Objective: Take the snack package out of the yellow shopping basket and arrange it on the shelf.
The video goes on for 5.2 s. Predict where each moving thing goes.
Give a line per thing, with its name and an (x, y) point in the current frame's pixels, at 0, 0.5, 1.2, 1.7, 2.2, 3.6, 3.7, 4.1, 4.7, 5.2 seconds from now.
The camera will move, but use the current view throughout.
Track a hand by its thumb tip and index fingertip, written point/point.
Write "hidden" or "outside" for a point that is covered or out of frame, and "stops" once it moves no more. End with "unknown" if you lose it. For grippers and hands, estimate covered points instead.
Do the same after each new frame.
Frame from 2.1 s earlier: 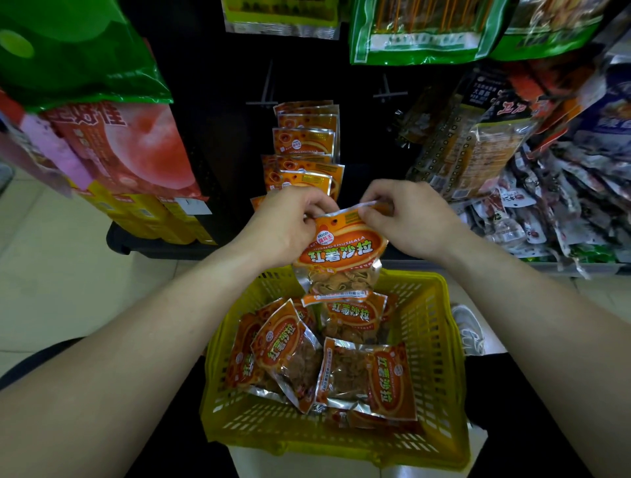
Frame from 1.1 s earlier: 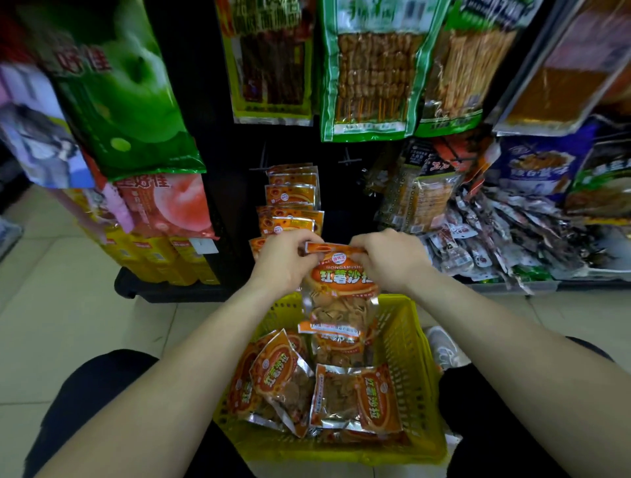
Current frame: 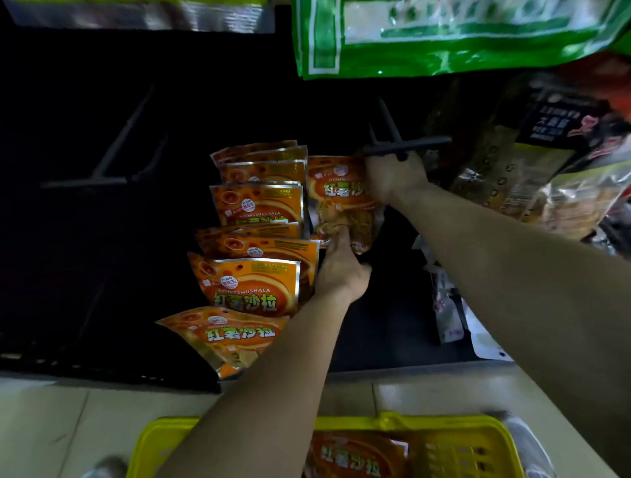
orange snack packet bunch: (343, 202) (356, 211) (365, 203) (356, 207) (341, 199) (332, 197) (333, 198) (331, 190) (334, 209) (334, 209)
left hand: (365, 263)/(341, 223) (384, 247)/(355, 213) (361, 236)/(348, 200) (341, 189)/(352, 156) (323, 170)/(315, 149) (309, 162)/(306, 150) (307, 155)/(303, 148) (299, 148)/(300, 137) (275, 293)/(276, 261) outside
right hand: (370, 168)/(362, 159) (379, 186)/(363, 159) (368, 243)/(382, 197) (353, 234)/(368, 191) (350, 225)/(360, 177) (332, 224)/(351, 175) (333, 230)/(351, 184) (325, 228)/(331, 183) (378, 345)/(382, 284) outside/(405, 455)

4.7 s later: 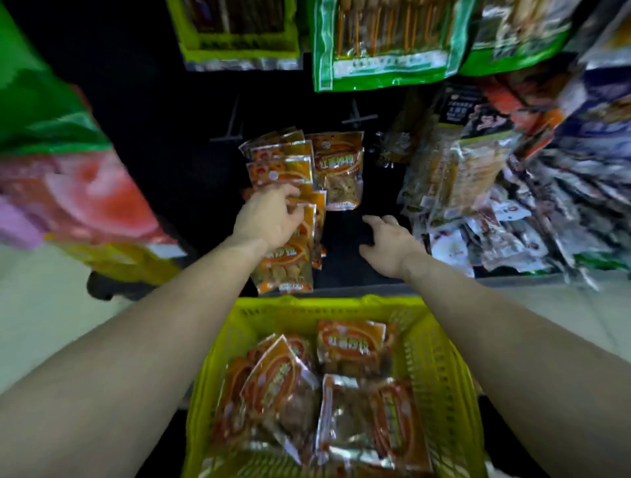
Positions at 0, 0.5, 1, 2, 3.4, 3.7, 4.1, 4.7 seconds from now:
orange snack packet: (350, 348) (350, 348) (340, 354) (367, 348) (337, 312) (336, 309) (335, 313) (324, 313)
orange snack packet: (281, 394) (288, 411) (286, 409) (261, 381) (290, 261) hidden hidden hidden
left hand: (302, 207)/(301, 193) (287, 368)/(279, 339) (271, 367)/(273, 363) (287, 294)/(290, 310) (294, 258)/(299, 256) (294, 258)/(302, 257) (292, 261)/(303, 259) (294, 270)/(304, 267)
right hand: (362, 246)/(366, 215) (370, 365)/(384, 332) (350, 347)/(353, 342) (352, 304)/(360, 297) (351, 240)/(343, 241) (352, 240)/(346, 242) (349, 243)/(344, 247) (346, 276)/(346, 267)

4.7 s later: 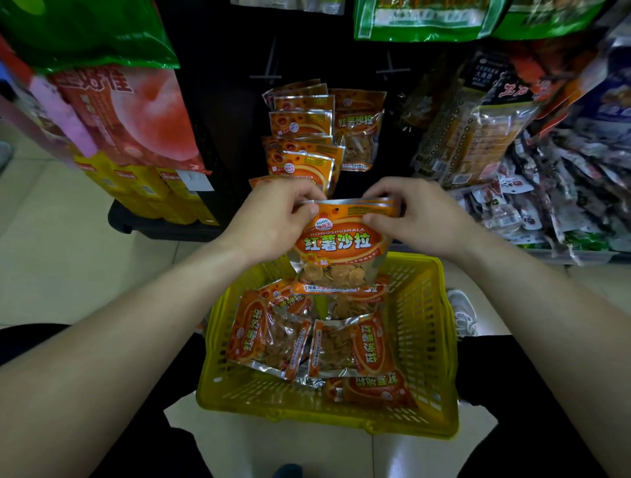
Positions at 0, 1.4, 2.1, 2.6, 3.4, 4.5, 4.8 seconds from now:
orange snack packet: (340, 246) (375, 205) (359, 142) (357, 133) (357, 145) stops
orange snack packet: (349, 346) (349, 346) (349, 346) (349, 346) (349, 346) (348, 335) (354, 315)
left hand: (320, 205)/(329, 203) (320, 193)/(318, 173) (371, 184)/(360, 157) (364, 181)/(358, 146) (372, 180)/(370, 147) (267, 315)/(267, 294) (272, 309)/(280, 299)
right hand: (364, 214)/(365, 207) (389, 168)/(383, 161) (374, 123)/(374, 120) (375, 116)/(376, 93) (416, 166)/(414, 141) (372, 326)/(376, 319) (363, 304)/(363, 293)

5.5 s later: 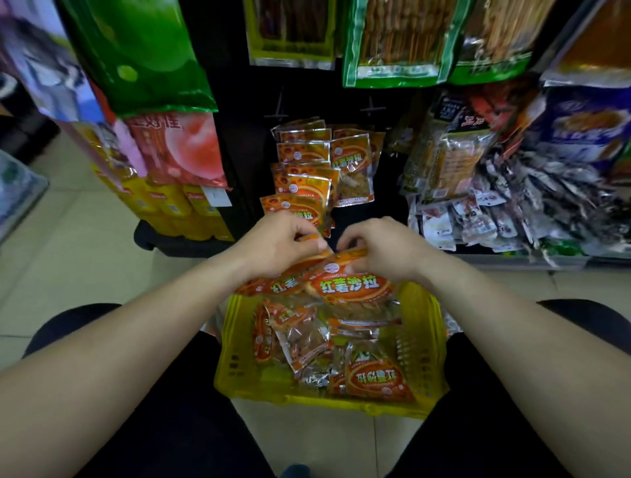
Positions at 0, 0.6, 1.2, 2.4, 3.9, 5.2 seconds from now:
orange snack packet: (353, 291) (346, 251) (340, 248) (331, 252) (331, 254) (378, 200)
orange snack packet: (286, 278) (321, 219) (343, 208) (345, 207) hidden hidden
left hand: (328, 243)/(330, 251) (329, 237)/(323, 226) (320, 225)/(323, 215) (315, 218)/(324, 215) (322, 230)/(330, 226) (333, 204)/(332, 196)
right hand: (341, 272)/(338, 255) (341, 238)/(359, 234) (354, 235)/(358, 227) (355, 226)/(360, 219) (350, 234)/(351, 229) (398, 167)/(385, 156)

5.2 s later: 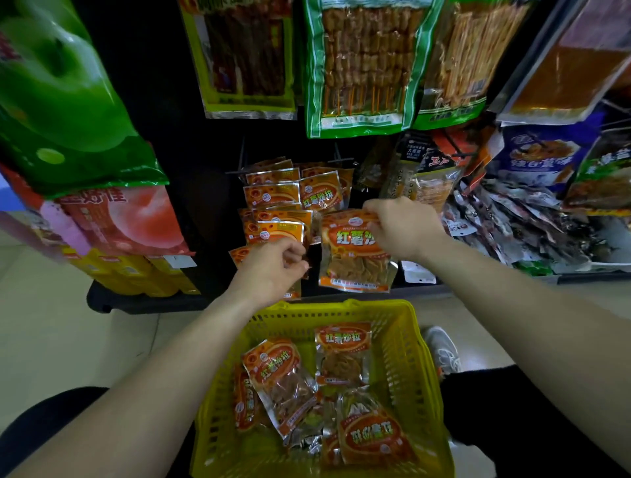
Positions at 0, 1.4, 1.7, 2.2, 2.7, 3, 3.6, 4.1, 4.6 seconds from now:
orange snack packet: (355, 250) (328, 212) (330, 212) (325, 237) stops
orange snack packet: (343, 353) (343, 353) (343, 353) (343, 353) (342, 353) (341, 356) (347, 342) (345, 303) (306, 292)
orange snack packet: (281, 384) (281, 384) (281, 384) (281, 384) (287, 370) (289, 370) (270, 373) (248, 379) (259, 352)
left hand: (307, 263)/(306, 253) (337, 249)/(327, 222) (338, 248)/(329, 223) (298, 350)/(287, 322) (278, 367)/(265, 338) (274, 365)/(268, 349) (256, 354)/(270, 337) (252, 308)/(257, 293) (274, 269)/(278, 257)
right hand: (372, 219)/(357, 206) (338, 201)/(340, 178) (346, 208)/(347, 189) (366, 326)/(364, 307) (349, 358)/(360, 337) (348, 356)/(357, 338) (344, 348)/(347, 321) (369, 292)/(353, 264) (326, 271)/(324, 270)

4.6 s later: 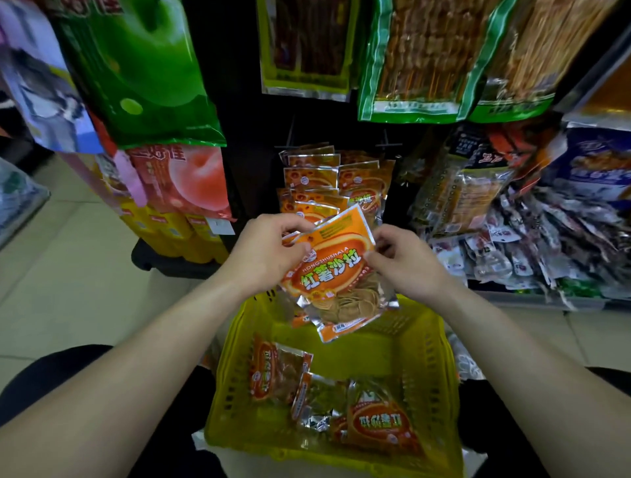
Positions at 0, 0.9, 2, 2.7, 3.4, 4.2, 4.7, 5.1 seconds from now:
orange snack packet: (337, 271) (333, 270) (333, 270) (339, 267) (340, 270) (402, 248) (373, 229) (364, 216)
orange snack packet: (301, 301) (313, 306) (309, 307) (312, 307) hidden hidden hidden hidden
left hand: (311, 242)/(316, 231) (323, 232)/(333, 219) (330, 231)/(338, 224) (330, 224)/(332, 219) (342, 234)/(345, 232) (330, 281)/(329, 267) (367, 267)/(365, 247) (366, 259)/(367, 233)
right hand: (361, 251)/(360, 250) (356, 240)/(354, 225) (371, 230)/(358, 227) (368, 230)/(366, 228) (348, 248)/(344, 243) (412, 217)/(413, 219) (377, 207)/(377, 202) (368, 193)/(369, 188)

